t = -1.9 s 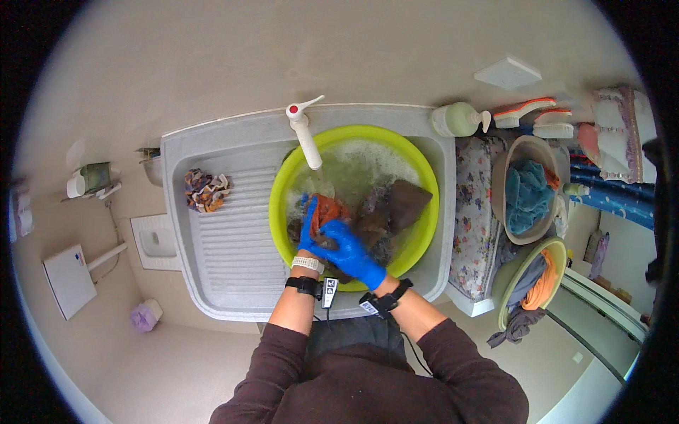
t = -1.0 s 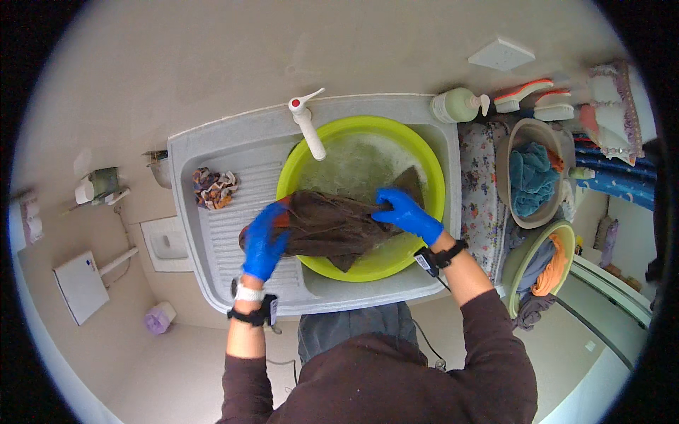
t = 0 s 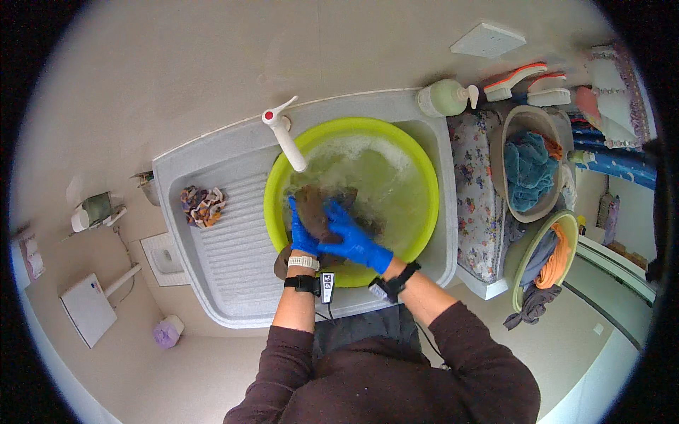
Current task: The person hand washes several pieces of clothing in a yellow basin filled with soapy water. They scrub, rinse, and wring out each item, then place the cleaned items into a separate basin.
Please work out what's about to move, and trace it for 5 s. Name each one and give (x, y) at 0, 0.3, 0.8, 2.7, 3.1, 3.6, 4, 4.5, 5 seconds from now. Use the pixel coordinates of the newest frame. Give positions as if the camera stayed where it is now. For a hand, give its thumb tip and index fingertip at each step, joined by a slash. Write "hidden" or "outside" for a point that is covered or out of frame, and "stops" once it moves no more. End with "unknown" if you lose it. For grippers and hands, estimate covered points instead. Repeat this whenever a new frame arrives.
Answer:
brown garment with orange panel and white stripe: (318, 215) (327, 227) (325, 229) (345, 215) (318, 242) (418, 289) (381, 260) (380, 256) (466, 325)
left hand: (305, 204)/(315, 194) (312, 212)/(328, 204) (292, 211)/(302, 201) (297, 265)/(286, 258) (299, 254)/(288, 225) (322, 229)/(339, 196) (322, 240)/(328, 210) (374, 258)/(367, 222) (362, 241)/(367, 216)
right hand: (320, 243)/(321, 220) (304, 224)/(315, 215) (326, 213)/(328, 194) (331, 247)/(312, 230) (329, 274)/(332, 260) (559, 382)/(565, 342) (459, 267)/(471, 223) (383, 260)/(381, 224) unknown

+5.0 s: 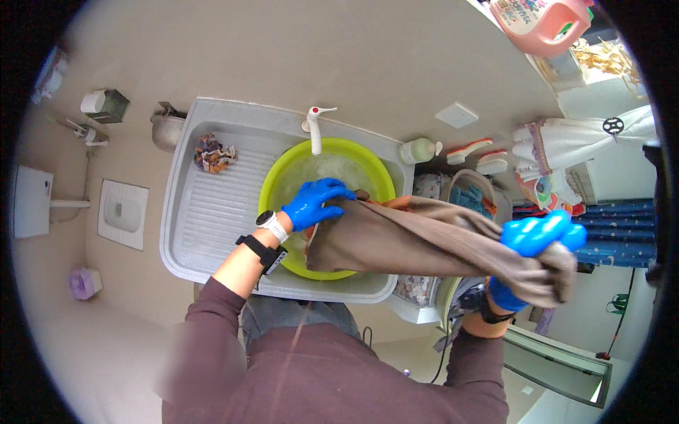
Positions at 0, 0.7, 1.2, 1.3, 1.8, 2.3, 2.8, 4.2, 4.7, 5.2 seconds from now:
brown garment with orange panel and white stripe: (424, 242) (343, 206) (329, 223) (321, 226) (343, 192) (506, 268) (369, 186) (329, 201) (377, 204) (402, 204)
left hand: (343, 213)/(352, 196) (299, 206)/(297, 195) (305, 235)/(305, 228) (300, 235)/(301, 227) (303, 188)/(295, 169) unknown
right hand: (558, 249)/(537, 251) (388, 208)/(408, 182) (322, 225)/(323, 209) (325, 221)/(327, 212) (398, 197)/(394, 184) (626, 255)/(631, 224) (405, 202)/(412, 190) (345, 211)/(347, 184) (416, 200)/(422, 183) (488, 200)/(497, 178)

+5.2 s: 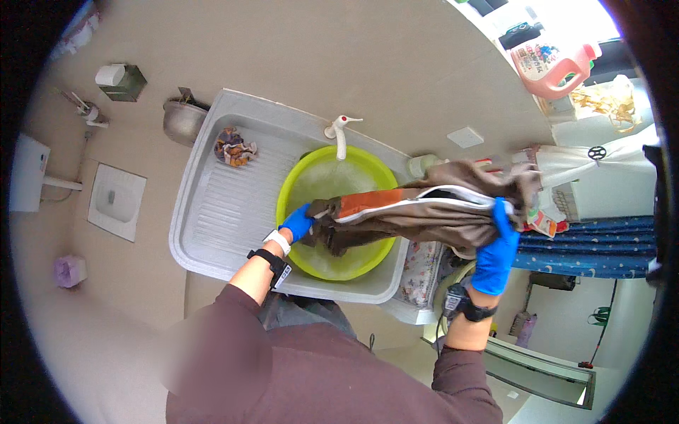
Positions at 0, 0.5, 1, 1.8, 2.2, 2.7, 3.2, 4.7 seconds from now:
brown garment with orange panel and white stripe: (419, 210) (334, 221) (322, 223) (318, 203) (332, 206) (321, 221) (372, 202) (337, 209)
left hand: (317, 215)/(318, 208) (306, 208)/(304, 206) (293, 241)/(303, 224) (230, 147)/(234, 140) (308, 223)/(311, 198) (299, 216)/(299, 211) (320, 185)/(321, 171) (317, 223)/(322, 208)
right hand: (498, 206)/(503, 191) (363, 213)/(374, 199) (319, 259)/(320, 240) (368, 247)/(362, 225) (341, 230)/(331, 208) (333, 222)/(328, 214) (426, 208)/(420, 195) (337, 226)/(332, 206)

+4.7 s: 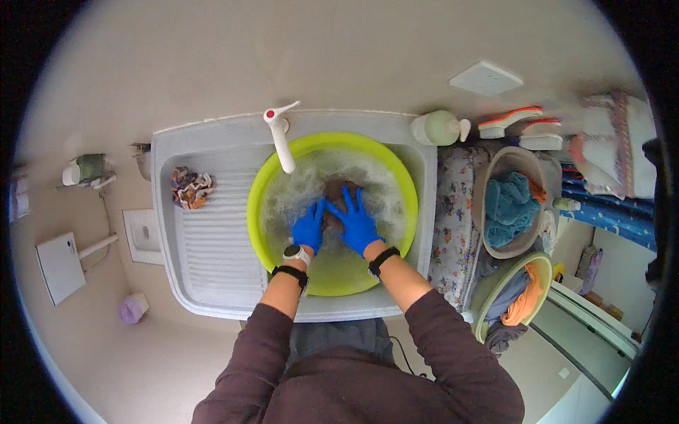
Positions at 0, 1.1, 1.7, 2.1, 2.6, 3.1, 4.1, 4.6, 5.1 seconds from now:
brown garment with orange panel and white stripe: (339, 201) (333, 238) (318, 261) (389, 335) (395, 261) (309, 251) (332, 242) (347, 219) (354, 237)
left hand: (321, 222)/(322, 203) (317, 260)/(310, 237) (295, 259)/(274, 208) (327, 284)/(299, 204) (304, 230)/(286, 189) (349, 302)/(362, 284) (267, 252)/(273, 235) (316, 239)/(336, 240) (279, 242)/(331, 243)
right hand: (341, 225)/(328, 203) (362, 240)/(348, 228) (343, 255)/(349, 225) unknown

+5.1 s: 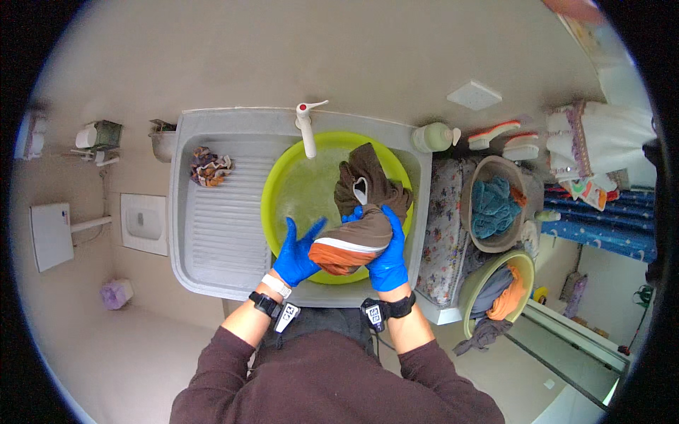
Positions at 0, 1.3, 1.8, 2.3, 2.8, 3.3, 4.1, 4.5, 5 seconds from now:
brown garment with orange panel and white stripe: (361, 217) (335, 213) (331, 228) (332, 238) (324, 235) (321, 226) (331, 248) (337, 249) (317, 256)
left hand: (292, 219)/(338, 226) (334, 191)/(326, 190) (305, 191)/(315, 181) (281, 186)/(311, 187) (308, 192)/(311, 185) (317, 203)/(302, 176) (299, 218)/(299, 201) (359, 224)/(371, 214) (340, 238)/(339, 225)
right hand: (388, 210)/(364, 207) (322, 247)/(334, 232) (336, 245)/(340, 214) (351, 240)/(328, 249) (323, 241)/(324, 218) (348, 229)/(338, 207) (390, 229)/(398, 226) (302, 330)/(315, 328) (280, 303)/(283, 300)

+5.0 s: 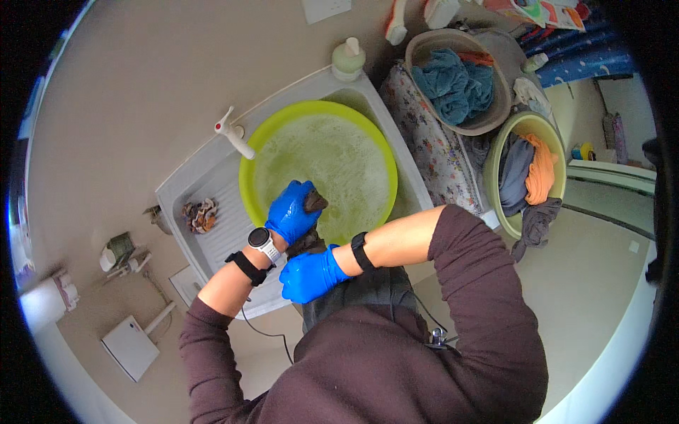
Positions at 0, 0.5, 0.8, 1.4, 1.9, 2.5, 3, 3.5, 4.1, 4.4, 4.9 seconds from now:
brown garment with orange panel and white stripe: (308, 235) (374, 158) (463, 63) (444, 63) stops
small orange and purple patterned cloth: (199, 215) (199, 215) (199, 215) (199, 215) (199, 213) (308, 189) (321, 197) (311, 194) (306, 200) (309, 204) (316, 198)
left hand: (319, 208)/(312, 197) (308, 127)/(324, 123) (435, 64)/(422, 17) (238, 237)/(234, 231) (214, 217)/(202, 214) (266, 194)/(255, 191) (240, 129)/(241, 128) (297, 200)/(308, 199) (292, 201)/(296, 194) (306, 208)/(309, 202) (296, 202)/(297, 196)
right hand: (299, 294)/(299, 289) (443, 126)/(456, 122) (506, 73)/(515, 55) (474, 91)/(477, 68) (339, 239)/(332, 238) (326, 196)/(327, 177) (335, 202)/(343, 197) (314, 213)/(320, 199) (327, 179)/(331, 178) (328, 190)/(326, 191) (354, 180)/(352, 181)

